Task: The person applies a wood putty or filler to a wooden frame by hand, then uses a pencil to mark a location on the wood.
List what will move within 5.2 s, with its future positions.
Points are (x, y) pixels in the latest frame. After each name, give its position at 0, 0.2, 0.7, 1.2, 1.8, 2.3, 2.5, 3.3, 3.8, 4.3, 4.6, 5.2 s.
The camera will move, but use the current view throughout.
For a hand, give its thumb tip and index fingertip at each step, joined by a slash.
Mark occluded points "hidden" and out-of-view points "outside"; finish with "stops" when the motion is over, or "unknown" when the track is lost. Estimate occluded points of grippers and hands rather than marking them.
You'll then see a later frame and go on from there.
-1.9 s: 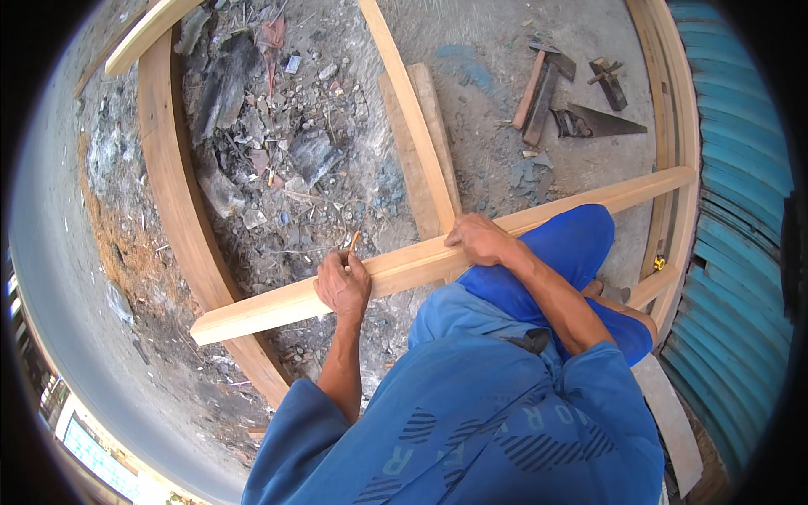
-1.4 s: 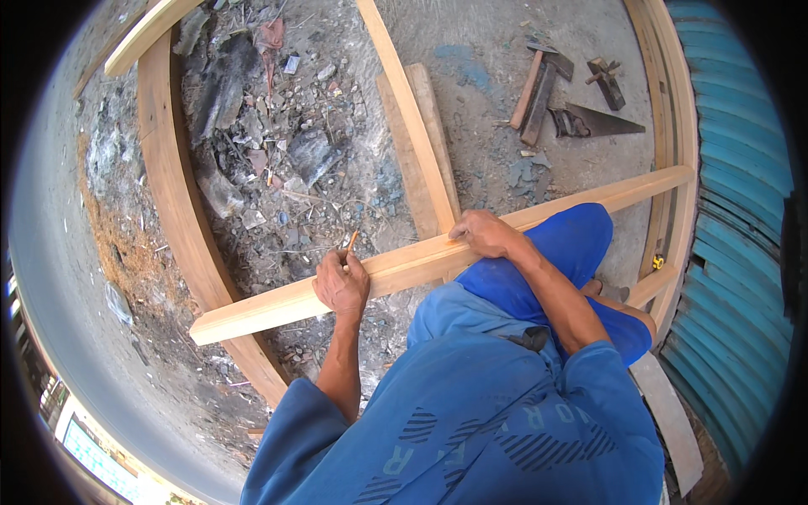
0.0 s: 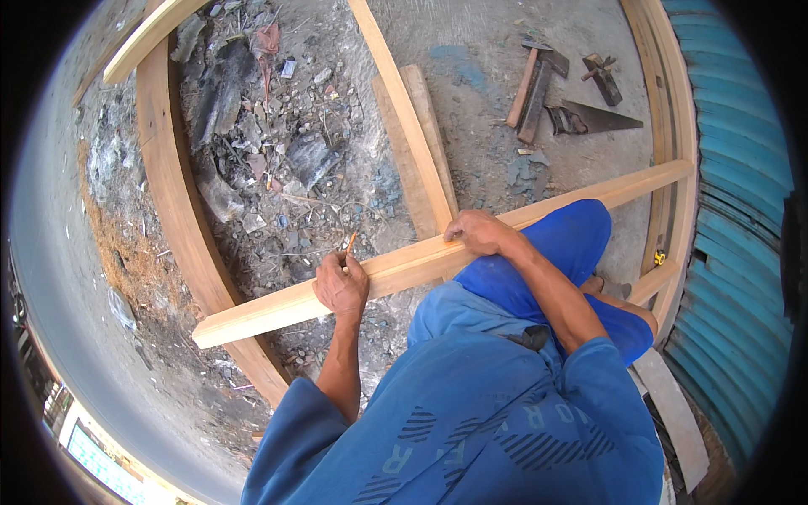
thin putty applicator stick: (351, 242) (348, 243) (348, 241) (336, 234) (338, 233) (341, 229) (341, 228) (344, 228) (322, 227) (309, 228) stops
left hand: (349, 258)/(344, 257) (348, 257)/(342, 258) (347, 254)/(339, 255) (336, 247)/(332, 250) (337, 246)/(332, 245) (338, 243)/(334, 244) (338, 243)/(334, 244) (340, 243)/(335, 245) (323, 237)/(315, 238) (313, 238)/(303, 237) (308, 236)/(295, 237) (309, 237)/(296, 240)
right hand: (467, 237)/(450, 234) (471, 235)/(456, 233) (478, 252)/(455, 242) (466, 256)/(444, 253) (462, 274)/(445, 259) (459, 265)/(456, 254) (451, 259)/(447, 234) (445, 233)/(448, 213) (596, 198)/(593, 183) (566, 270)/(563, 261) (550, 278)/(550, 271) (551, 271)/(551, 262)

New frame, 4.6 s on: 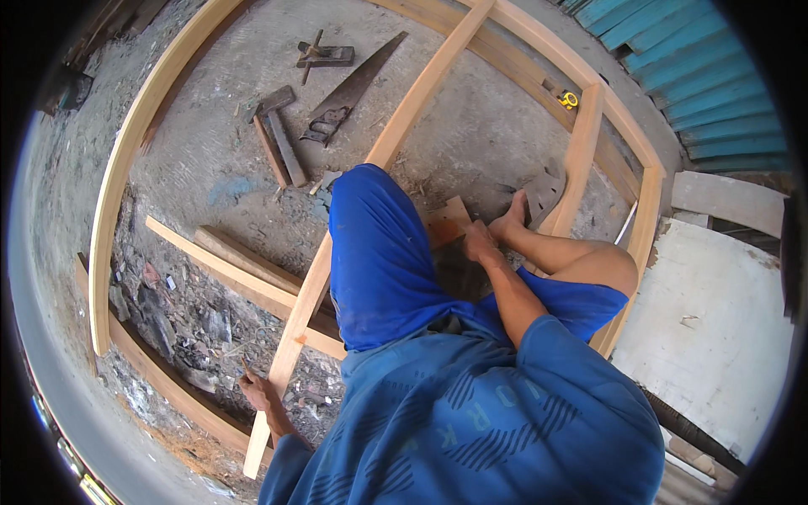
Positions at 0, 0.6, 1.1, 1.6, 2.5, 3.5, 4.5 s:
right hand: (466, 241)/(464, 234) (461, 235)/(457, 226) (454, 213)/(447, 207) (465, 219)/(460, 212) (475, 207)/(471, 198) (325, 332)/(312, 334) (315, 337)/(295, 314)

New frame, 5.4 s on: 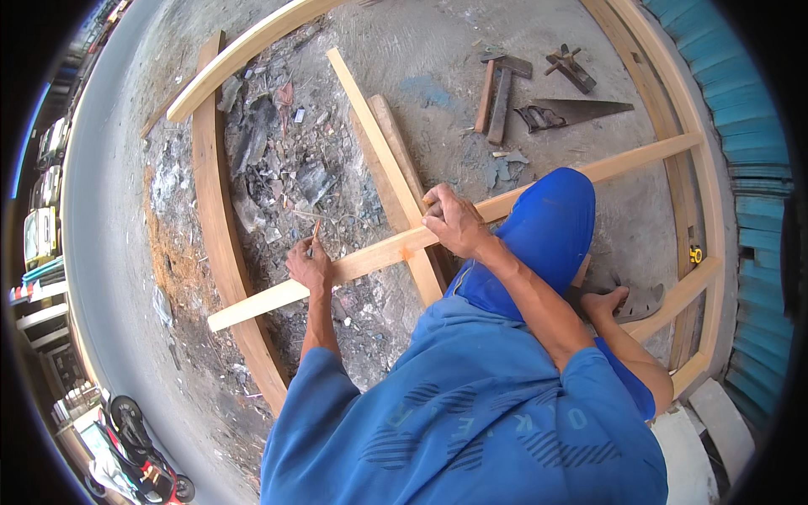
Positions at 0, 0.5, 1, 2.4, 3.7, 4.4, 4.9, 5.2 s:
thin putty applicator stick: (314, 231) (433, 191) (444, 180) (448, 181) (433, 127) (442, 173) (450, 171) (459, 173)
plywood board with orange putty: (582, 269) (582, 269) (582, 269) (582, 269) (582, 269) (549, 264) (604, 244) (700, 230)
left hand: (312, 238)/(308, 241) (436, 197)/(431, 193) (393, 258)/(398, 223) (383, 258)/(366, 228) (454, 133)/(470, 141) (452, 179)/(447, 190) (460, 178)/(454, 185) (468, 181)/(463, 188)
right hand: (426, 221)/(430, 198) (439, 214)/(445, 191) (453, 210)/(459, 189) (455, 209)/(464, 186) (579, 175)/(605, 152) (563, 281)/(568, 247) (599, 272)/(622, 234) (683, 263)/(719, 232)

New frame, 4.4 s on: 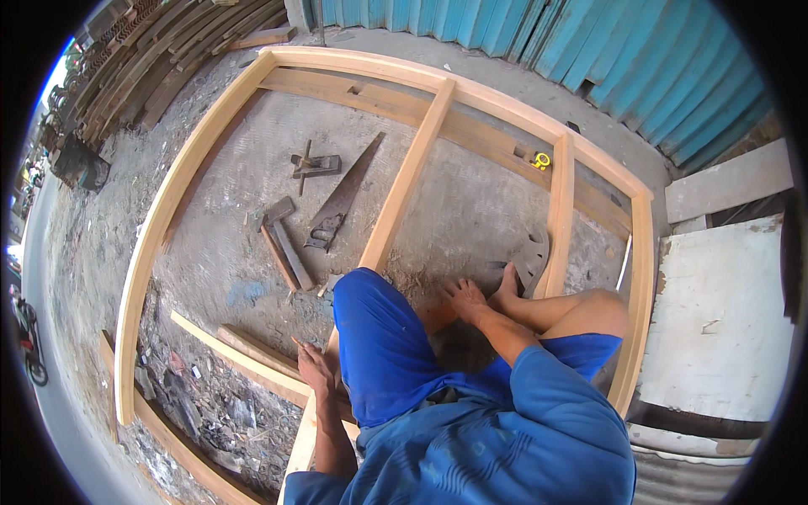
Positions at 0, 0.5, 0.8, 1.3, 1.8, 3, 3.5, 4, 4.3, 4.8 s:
thin putty applicator stick: (298, 343) (302, 337) (307, 334) (313, 330) (312, 324) hidden (393, 93) (451, 19) outside outside
plywood board with orange putty: (438, 314) (446, 270) (473, 190) (535, 120) (557, 123) (473, 156) (537, 67) (552, 28) (582, 7) (640, 3)
left hand: (306, 343)/(314, 349) (310, 337)/(316, 341) (315, 335)/(321, 338) (320, 332)/(323, 334) (320, 329)/(320, 330) (298, 309)/(294, 316) (408, 91)/(433, 126) (485, 42)/(471, 36) outside outside
right hand: (464, 310)/(441, 286) (471, 285)/(458, 241) (505, 217)/(508, 150) (565, 167)/(598, 76) (594, 172)/(621, 78) (497, 194)/(492, 150) (569, 135)/(558, 82) (586, 66)/(571, 26) (623, 6)/(616, 4) outside

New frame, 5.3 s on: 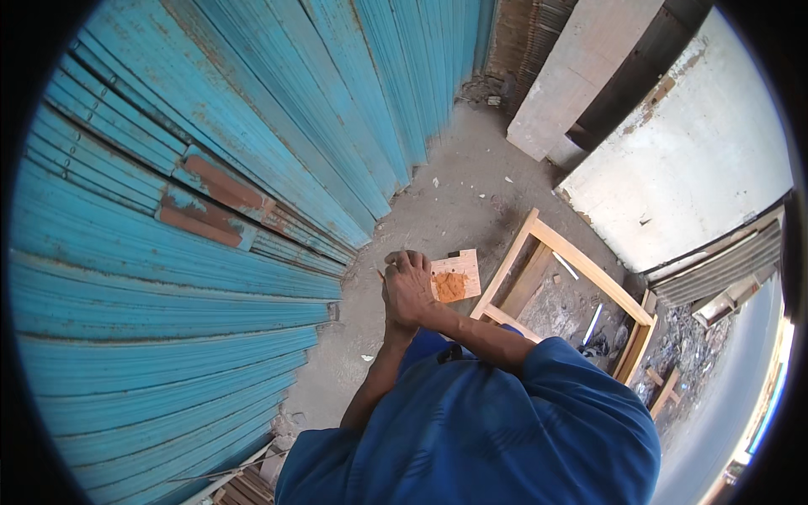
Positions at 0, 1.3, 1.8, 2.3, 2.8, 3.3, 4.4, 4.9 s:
thin putty applicator stick: (381, 275) (528, 110) (564, 116) (566, 219) (554, 244) (530, 232) (516, 227) (514, 229)
plywood board with orange putty: (452, 278) (513, 109) (565, 112) (613, 158) (625, 238) (597, 250) (592, 252) (591, 253)
left hand: (428, 299)/(410, 279) (497, 108)/(495, 110) (550, 99)/(552, 104) (604, 133)/(605, 148) (629, 216)/(623, 230) (604, 234)/(598, 243) stops
right hand: (387, 282)/(391, 268) (538, 117)/(537, 114) (568, 124)/(567, 124) (563, 225)/(561, 226) (548, 245)/(547, 249) (528, 229)/(525, 230) (515, 225)/(511, 225) (513, 231)/(508, 230)

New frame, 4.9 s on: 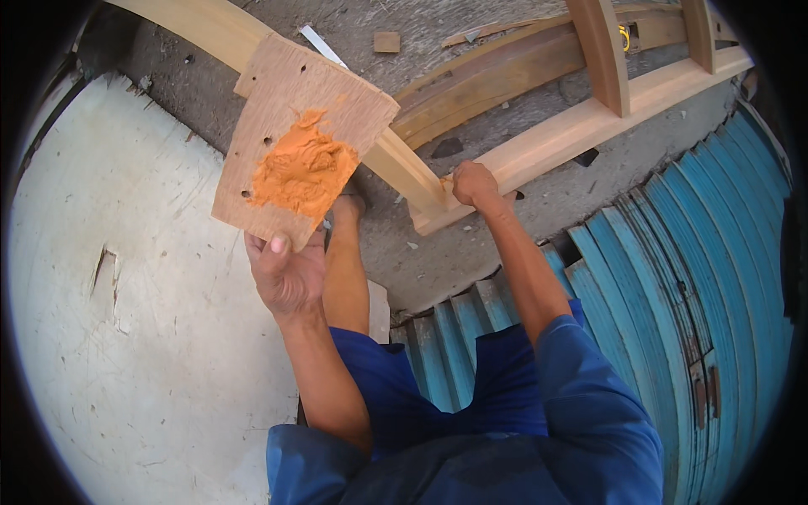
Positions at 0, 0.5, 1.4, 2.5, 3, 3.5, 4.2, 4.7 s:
thin putty applicator stick: (447, 179) (444, 194) (443, 189) (448, 193) (446, 187) (446, 195) (448, 208) (418, 166)
plywood board with orange putty: (303, 143) (310, 139) (306, 137) (307, 133) stops
right hand: (457, 182)/(459, 180) (454, 212)/(453, 206) (454, 191)/(454, 191) (460, 189)/(463, 190) (454, 202)/(454, 196) (456, 203)/(456, 205) (468, 204)/(470, 197) (432, 189)/(435, 186)

